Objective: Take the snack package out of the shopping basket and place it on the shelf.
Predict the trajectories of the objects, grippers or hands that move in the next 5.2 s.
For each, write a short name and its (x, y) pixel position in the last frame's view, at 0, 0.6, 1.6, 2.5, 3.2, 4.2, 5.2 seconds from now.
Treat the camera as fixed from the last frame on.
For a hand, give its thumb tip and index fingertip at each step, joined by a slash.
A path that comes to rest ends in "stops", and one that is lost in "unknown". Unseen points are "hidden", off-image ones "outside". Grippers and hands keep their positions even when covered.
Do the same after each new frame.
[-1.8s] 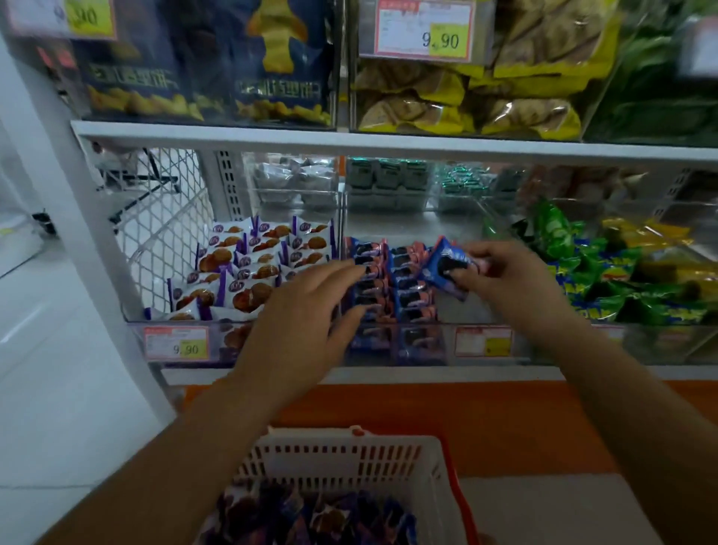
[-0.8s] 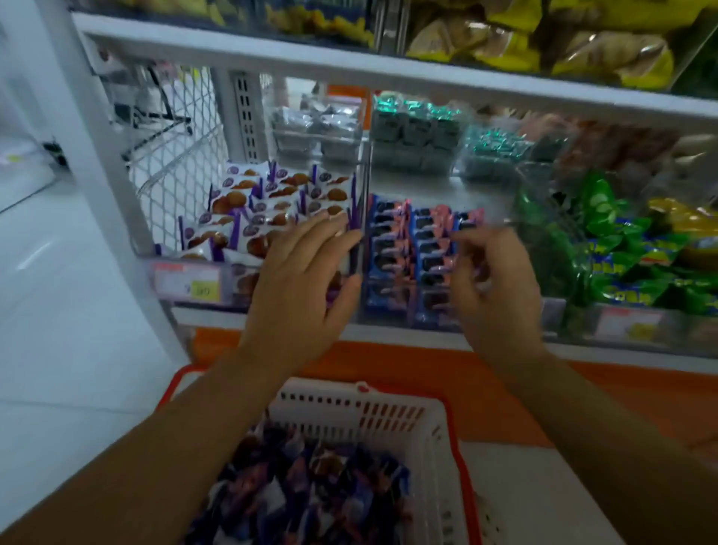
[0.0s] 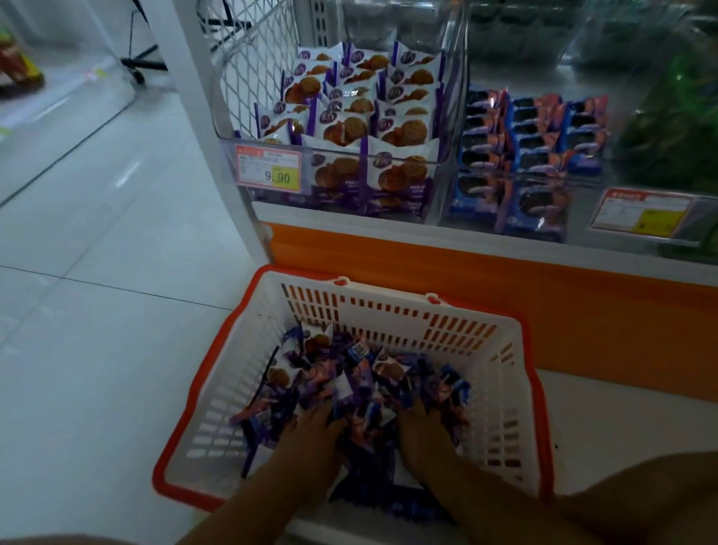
blue and pink cookie pack: hidden (404, 369) (641, 71) (592, 157) stops
left hand: (340, 454)/(347, 411) (390, 376)/(391, 360) (507, 123)/(504, 18) (454, 141)/(452, 84) (314, 440)/(317, 406) (329, 416)/(326, 383) (432, 348)/(436, 331)
right hand: (415, 433)/(398, 398) (408, 362)/(397, 355) (652, 81)/(660, 71) (634, 76)/(637, 40) (352, 417)/(369, 389) (356, 402)/(360, 393) (421, 344)/(423, 329)

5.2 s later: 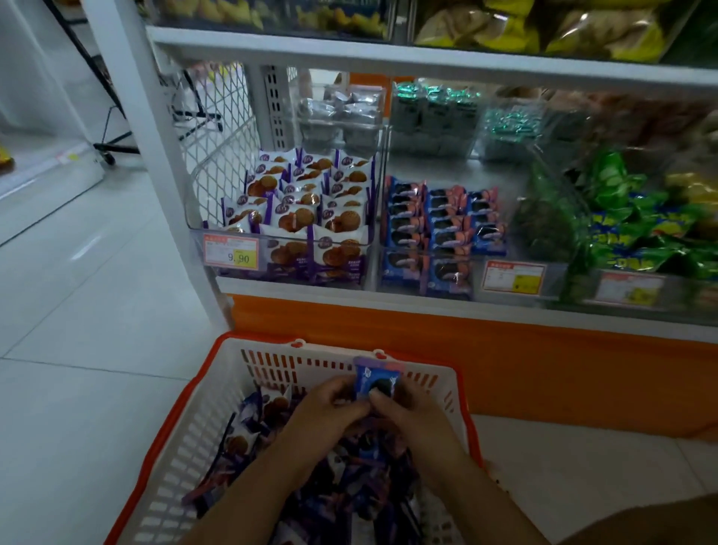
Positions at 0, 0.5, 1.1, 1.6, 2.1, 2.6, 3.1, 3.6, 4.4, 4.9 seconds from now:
blue and pink cookie pack: (378, 380) (498, 189) (494, 240) (494, 241) (494, 241) (494, 241) (494, 241) (494, 241) (494, 241) hidden
blue and pink cookie pack: hidden hidden hidden hidden hidden hidden (311, 422) (316, 407) (507, 204) (493, 239)
left hand: (376, 392)/(379, 376) (393, 223)/(397, 166) (365, 242)/(383, 203) (280, 481)/(295, 436) (246, 523)/(261, 479) (261, 527)/(273, 484) (301, 400)/(310, 400) (310, 408)/(319, 390) (386, 240)/(394, 180) (372, 278)/(382, 223)
right hand: (366, 388)/(369, 376) (504, 209)/(509, 189) (496, 218)/(499, 198) (367, 457)/(357, 434) (272, 483)/(293, 453) (288, 473)/(297, 470) (304, 430)/(298, 397) (327, 400)/(340, 371) (511, 214)/(510, 194) (506, 248)/(497, 239)

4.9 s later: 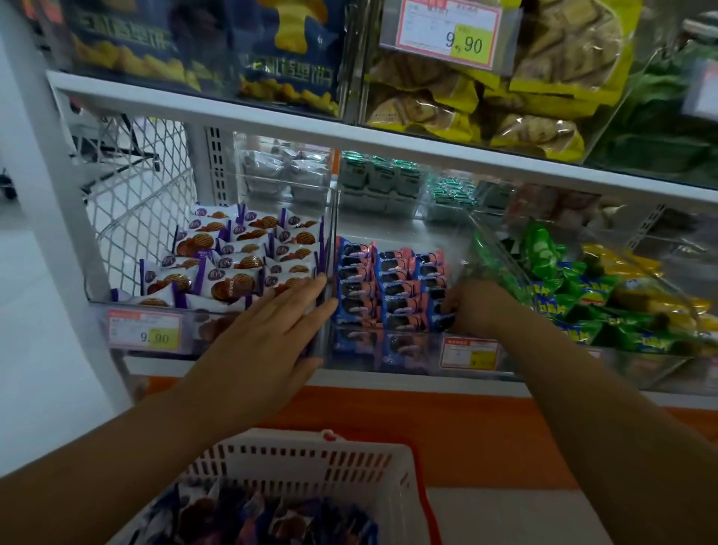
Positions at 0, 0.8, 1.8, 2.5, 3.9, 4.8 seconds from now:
blue and pink cookie pack: hidden hidden (255, 525) (382, 355) (452, 315) (452, 315)
left hand: (317, 364)/(329, 300) outside outside/(260, 539) (345, 413)/(352, 377) outside outside
right hand: (455, 320)/(445, 309) outside outside/(259, 522) (388, 366)/(394, 343) outside outside

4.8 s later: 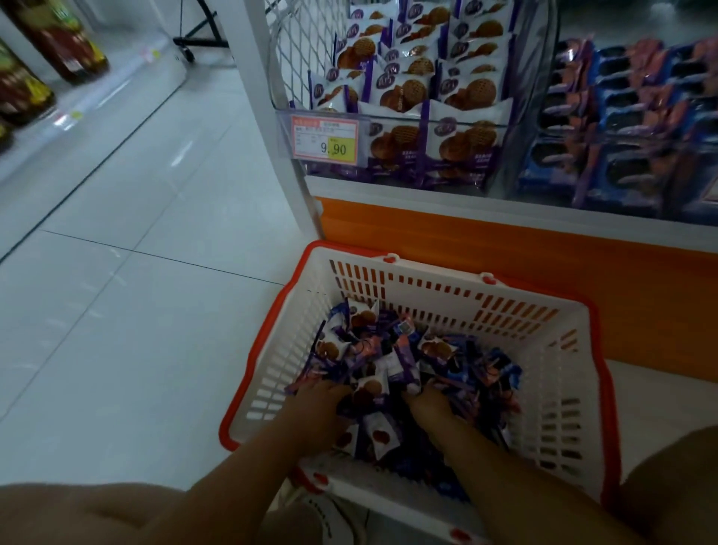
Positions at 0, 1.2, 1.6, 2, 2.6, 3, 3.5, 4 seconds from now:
white and purple biscuit pack: (370, 390) (484, 190) (430, 169) outside outside outside stops
left hand: (350, 418)/(352, 384) (465, 203)/(469, 187) (413, 141)/(425, 153) (357, 80)/(354, 31) (322, 118)/(336, 108) (292, 119)/(299, 82) (354, 375)/(356, 354) (354, 393)/(354, 373)
right hand: (405, 389)/(414, 393) (502, 204)/(487, 209) (444, 172)/(439, 173) outside outside outside (384, 386)/(370, 364) (367, 400)/(365, 393)

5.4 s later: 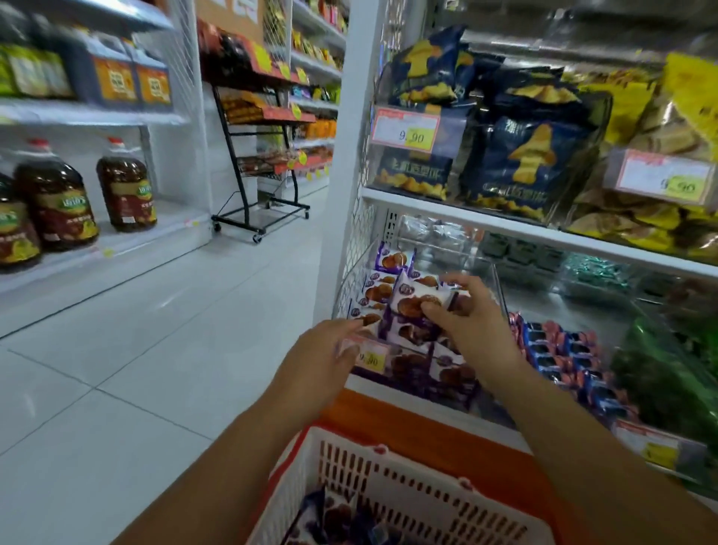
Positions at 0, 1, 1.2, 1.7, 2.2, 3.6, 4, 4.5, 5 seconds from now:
white and purple biscuit pack: (418, 301) (389, 264) stops
white and purple biscuit pack: hidden hidden hidden outside outside (384, 391) (400, 266) (383, 277) (383, 277)
left hand: (357, 336)/(365, 310) (336, 352)/(343, 331) (347, 446)/(354, 424) outside outside (369, 381)/(378, 363) (347, 324)/(354, 297) (346, 333)/(351, 303) outside/(346, 518)
right hand: (423, 294)/(432, 278) (413, 262)/(418, 242) (396, 370)/(392, 351) outside outside (396, 392)/(407, 348) (400, 270)/(406, 255) (395, 269)/(405, 249) outside

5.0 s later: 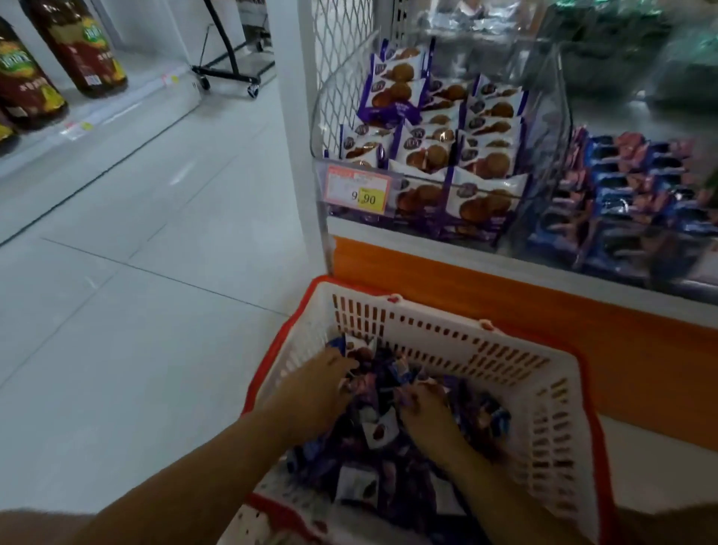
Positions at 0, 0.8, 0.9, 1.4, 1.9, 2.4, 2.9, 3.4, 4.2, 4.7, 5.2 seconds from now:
white and purple biscuit pack: (380, 429) (368, 428) (373, 423) (395, 390) (389, 312) (396, 84) (371, 103) (378, 108) stops
white and purple biscuit pack: hidden hidden hidden hidden hidden hidden hidden hidden (377, 385) (375, 357) (380, 342)
left hand: (351, 393)/(359, 365) (360, 445)/(355, 435) (370, 434)/(368, 434) (377, 387)/(383, 386) (368, 300)/(382, 287) (336, 192)/(328, 133) (328, 175)/(320, 133) (337, 419)/(347, 396) (357, 363)/(363, 359) (359, 336)/(364, 340) (364, 356)/(365, 324)
right hand: (401, 410)/(397, 397) (382, 443)/(392, 431) (385, 422)/(400, 408) (410, 379)/(397, 373) (397, 310)/(399, 286) (394, 80)/(404, 57) (387, 79)/(394, 51) (377, 451)/(378, 420) (391, 368)/(389, 385) (393, 360)/(385, 339) (393, 357)/(393, 326)

